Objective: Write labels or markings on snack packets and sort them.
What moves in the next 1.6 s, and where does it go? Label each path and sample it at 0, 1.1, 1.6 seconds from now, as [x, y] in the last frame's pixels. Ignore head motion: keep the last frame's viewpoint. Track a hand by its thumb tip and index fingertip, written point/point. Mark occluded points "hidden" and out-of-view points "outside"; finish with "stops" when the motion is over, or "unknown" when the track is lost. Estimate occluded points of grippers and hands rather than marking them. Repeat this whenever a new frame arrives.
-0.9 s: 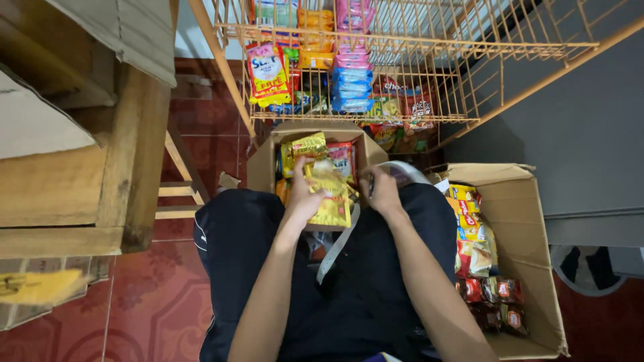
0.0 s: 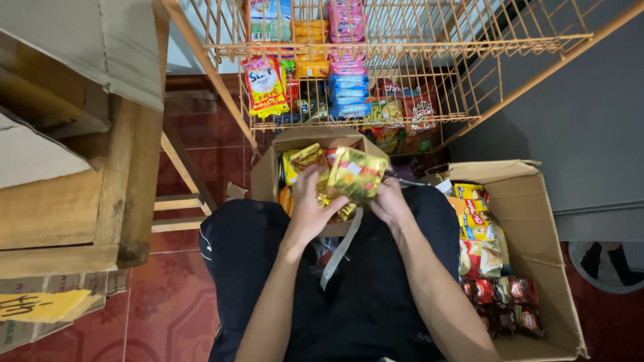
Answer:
strip of gold snack packets: [349, 179] [328, 184] [306, 176]
black marker pen: [408, 182] [392, 177] [350, 190]
left hand: [344, 198]/[320, 167] [319, 177]/[315, 165] [270, 162]/[281, 160]
right hand: [363, 183]/[365, 162] [360, 177]/[369, 170] [327, 206]/[330, 187]

